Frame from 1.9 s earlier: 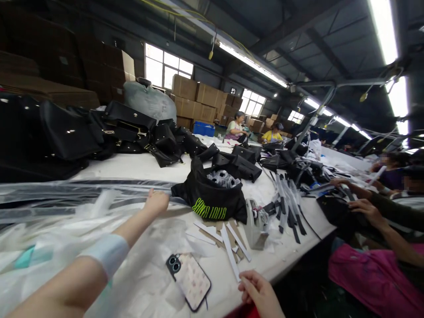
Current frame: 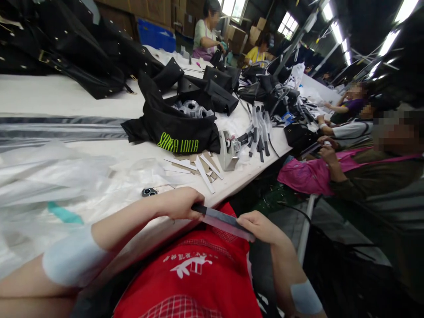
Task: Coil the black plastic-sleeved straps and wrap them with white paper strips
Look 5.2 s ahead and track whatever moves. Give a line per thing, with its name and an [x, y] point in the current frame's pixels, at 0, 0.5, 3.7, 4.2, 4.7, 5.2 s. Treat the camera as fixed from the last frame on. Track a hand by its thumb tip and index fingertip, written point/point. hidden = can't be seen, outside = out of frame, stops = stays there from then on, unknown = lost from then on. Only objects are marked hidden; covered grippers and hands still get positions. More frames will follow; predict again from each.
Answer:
black plastic-sleeved strap: [224, 222] [223, 221] [232, 202] [201, 186] [209, 200] [203, 174]
left hand: [201, 217]/[197, 215] [206, 220]/[195, 220] [230, 206]/[218, 213] [203, 170]/[207, 175] [212, 181]/[216, 200] [207, 179]/[206, 175]
right hand: [238, 220]/[243, 236] [231, 215]/[238, 228] [246, 201]/[243, 204] [209, 228]/[204, 235] [227, 190]/[225, 199] [211, 198]/[208, 203]

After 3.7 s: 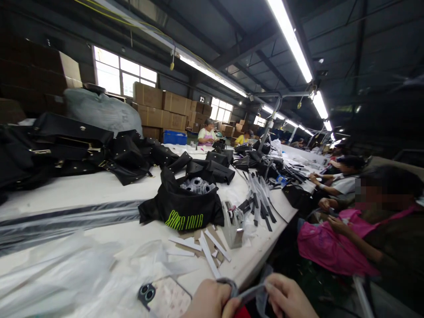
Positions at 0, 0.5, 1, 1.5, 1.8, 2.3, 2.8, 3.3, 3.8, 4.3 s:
black plastic-sleeved strap: [244, 293] [208, 270] [217, 293] [209, 254] [227, 272] [218, 254] [217, 285] outside outside outside
left hand: [240, 299]/[229, 313] [210, 249]/[213, 255] [219, 262]/[225, 291] [214, 261]/[212, 255] [225, 270]/[217, 293] [211, 233]/[224, 247] [222, 266]/[226, 261] outside outside outside
right hand: [260, 291]/[258, 297] outside [236, 274]/[236, 289] [219, 287]/[217, 296] [235, 273]/[234, 284] [229, 250]/[209, 265] [214, 293]/[216, 282] outside [215, 259]/[215, 262] [214, 269]/[214, 273]

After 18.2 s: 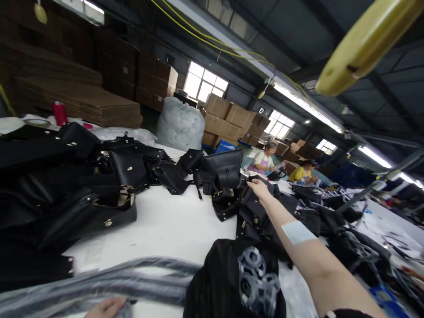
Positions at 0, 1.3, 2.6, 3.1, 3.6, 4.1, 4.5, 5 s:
black leather handbag: [252, 207] [263, 225] stops
right hand: [245, 180]/[247, 179] outside outside outside outside outside outside unknown

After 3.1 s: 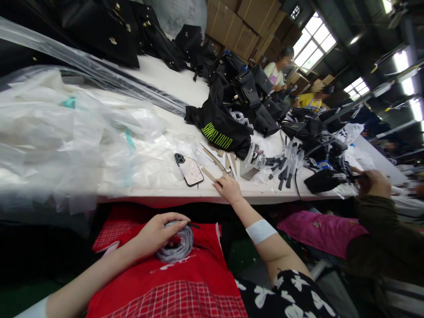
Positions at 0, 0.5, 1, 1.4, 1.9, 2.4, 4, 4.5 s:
black plastic-sleeved strap: [175, 243] [174, 244] [182, 233] [173, 246] [181, 246] [180, 255] [185, 237] hidden
small white paper strip: hidden hidden hidden hidden [197, 247] [193, 242] [196, 227] hidden
left hand: [188, 223]/[188, 223] [189, 222]/[189, 224] [190, 223]/[189, 224] [187, 225]/[186, 225] [193, 221]/[194, 227] [194, 230]/[190, 238] [198, 227]/[198, 222] unknown
right hand: [214, 184]/[216, 183] [218, 182]/[217, 183] [218, 179]/[217, 178] [226, 169]/[224, 172] [195, 251]/[203, 252] [195, 232]/[200, 231] [195, 250]/[191, 222] [260, 166]/[257, 168]

